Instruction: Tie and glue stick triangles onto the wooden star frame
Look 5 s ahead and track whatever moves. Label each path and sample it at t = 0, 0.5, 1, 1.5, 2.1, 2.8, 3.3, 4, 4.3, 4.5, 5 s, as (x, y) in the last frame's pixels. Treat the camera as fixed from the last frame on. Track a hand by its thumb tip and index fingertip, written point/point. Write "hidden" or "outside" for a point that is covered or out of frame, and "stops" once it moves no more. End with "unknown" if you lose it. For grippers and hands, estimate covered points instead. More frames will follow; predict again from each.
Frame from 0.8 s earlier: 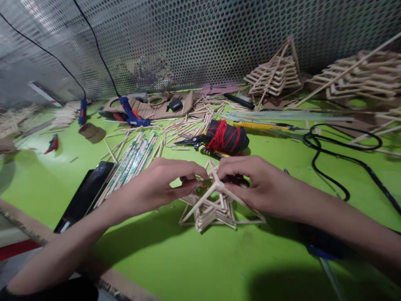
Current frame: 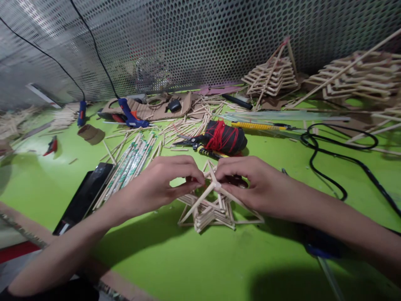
layered wooden stick star: (211, 207) (211, 207) (211, 207) (212, 207) (211, 206) (214, 207) (219, 213) (214, 223) (214, 224) (210, 225) (194, 220)
triangular stick pyramid frame: (217, 196) (217, 196) (216, 196) (216, 196) (216, 196) (215, 196) (211, 196) (201, 202) (201, 201) (199, 201) (190, 206)
left hand: (200, 184)/(206, 190) (204, 184)/(206, 189) (203, 186)/(207, 191) (205, 185)/(209, 187) (206, 186)/(214, 190) (206, 182)/(215, 173) (207, 177)/(212, 166) (195, 178)/(198, 160) (198, 177)/(185, 162) (199, 181)/(188, 169) (196, 180)/(217, 179)
right hand: (217, 185)/(215, 195) (218, 186)/(215, 194) (217, 185)/(215, 194) (218, 186)/(214, 195) (216, 186)/(214, 195) (232, 160)/(222, 161) (226, 186)/(220, 188) (214, 187)/(209, 192) (215, 188)/(210, 194) (215, 187)/(210, 193) (225, 233)/(209, 166)

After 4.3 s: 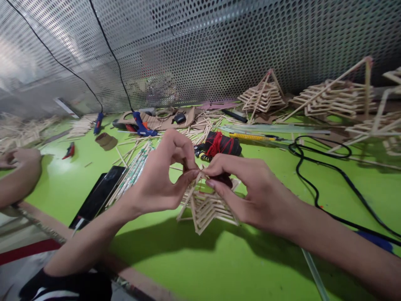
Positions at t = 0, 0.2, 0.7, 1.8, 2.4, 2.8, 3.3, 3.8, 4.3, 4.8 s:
layered wooden stick star: (210, 204) (208, 204) (199, 198) (216, 192) (220, 203) (224, 201) (220, 205) (219, 200) (207, 178) (210, 190)
triangular stick pyramid frame: (201, 189) (200, 189) (193, 188) (217, 188) (222, 198) (223, 197) (218, 195) (216, 185) (205, 180) (210, 189)
left hand: (199, 173)/(190, 159) (200, 174)/(192, 164) (197, 172)/(211, 169) (192, 183)/(217, 147) (208, 174)/(210, 174) (211, 172)/(213, 177) (211, 175)/(211, 174) (203, 174)/(211, 171) (185, 155)/(192, 156) (197, 211)/(205, 170)
right hand: (212, 181)/(208, 185) (212, 180)/(208, 185) (221, 220)/(208, 167) (251, 206)/(243, 168) (251, 218)/(244, 179) (250, 218)/(246, 178) (237, 224)/(240, 184) (229, 181)/(220, 180) (216, 180)/(210, 188) (229, 190)/(230, 169)

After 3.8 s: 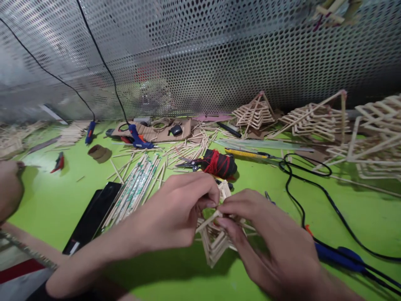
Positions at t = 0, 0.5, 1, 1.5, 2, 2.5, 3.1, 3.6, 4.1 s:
layered wooden stick star: (219, 232) (207, 209) (209, 210) (207, 211) (204, 229) (202, 211) (199, 220) stops
triangular stick pyramid frame: (217, 223) (206, 212) (209, 212) (210, 206) (212, 216) (203, 209) (199, 220) stops
short piece of red string: hidden hidden hidden hidden hidden hidden hidden (198, 161) (193, 147)
left hand: (204, 206)/(212, 209) (188, 192)/(194, 196) (197, 234)/(203, 191) (194, 226)/(193, 220) (195, 232)/(191, 230) (196, 223)/(199, 199) (175, 178)/(182, 175) (195, 160)/(196, 162) (188, 153)/(191, 153)
right hand: (228, 219)/(221, 221) (216, 214)/(211, 224) (228, 217)/(228, 194) (210, 238)/(209, 223) (207, 248)/(212, 240) (206, 220)/(208, 192) (235, 179)/(231, 172) (239, 178)/(234, 177) (252, 166)/(246, 163)

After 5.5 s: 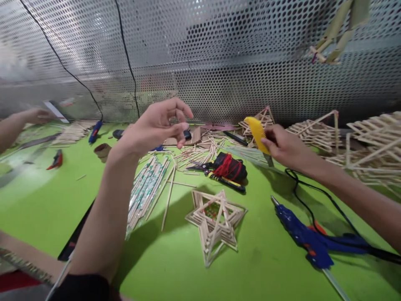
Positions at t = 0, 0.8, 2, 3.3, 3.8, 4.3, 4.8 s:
yellow utility knife: (259, 138) (265, 133) (334, 89) (303, 115) (287, 123) (274, 130) (265, 135)
short piece of red string: hidden (210, 128) (217, 96) (256, 106) (234, 131) (230, 102) (232, 99)
left hand: (194, 130)/(194, 119) (218, 127)/(208, 98) (229, 90)/(229, 78) (266, 120)/(262, 134) (231, 133)/(237, 143) (238, 106)/(240, 108) (242, 111)/(240, 119)
right hand: (256, 139)/(256, 134) (262, 120)/(257, 126) (322, 109)/(374, 25) (296, 122)/(305, 105) unknown

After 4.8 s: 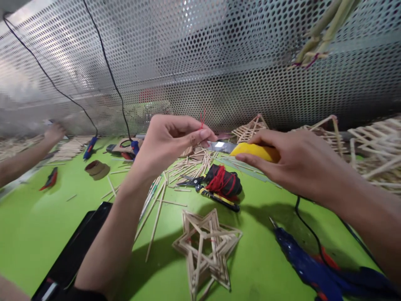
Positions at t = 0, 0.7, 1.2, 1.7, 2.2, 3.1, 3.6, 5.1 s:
yellow utility knife: (251, 151) (261, 141) (262, 142) (279, 146) (264, 178) (271, 182) (275, 185) (275, 185)
short piece of red string: (203, 120) (211, 136) (208, 143) (193, 130) (218, 150) (253, 215) (219, 247) (233, 271)
left hand: (215, 132)/(215, 140) (215, 129)/(214, 133) (224, 146)/(214, 153) (201, 123)/(199, 128) (225, 145)/(225, 154) (250, 215)/(271, 209) (197, 236)/(206, 239) (184, 238)/(191, 235)
right hand: (237, 155)/(251, 152) (251, 145)/(266, 135) (249, 149)/(265, 136) (267, 152)/(285, 153) (256, 162)/(259, 155) unknown

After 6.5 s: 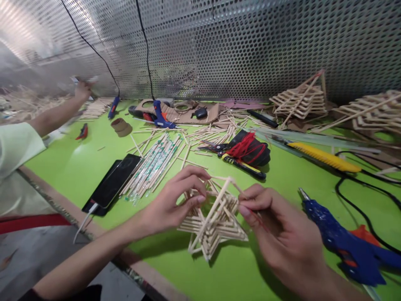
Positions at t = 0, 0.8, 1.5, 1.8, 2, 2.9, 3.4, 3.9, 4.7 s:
layered wooden stick star: (212, 222) (211, 205) (217, 202) (223, 207) (222, 215) (210, 201) (216, 211) (250, 262) (242, 255)
triangular stick pyramid frame: (221, 209) (224, 208) (233, 214) (235, 215) (239, 221) (262, 208) (279, 190) stops
short piece of red string: (257, 219) (266, 225) (281, 236) (282, 238) (285, 237) hidden hidden hidden (248, 243)
left hand: (207, 198)/(208, 202) (200, 180)/(205, 180) (201, 175)/(220, 174) (210, 178)/(218, 181) (210, 193)/(221, 196) (188, 170)/(189, 174) (205, 191)/(208, 198) (216, 226)/(230, 242) (243, 245)/(248, 248)
right hand: (241, 206)/(246, 216) (251, 217)/(253, 225) (262, 225)/(267, 236) (264, 224)/(268, 232) (267, 226)/(270, 236) (297, 227)/(303, 235) (304, 177)/(303, 181) (330, 269)/(338, 277) (275, 254)/(281, 263)

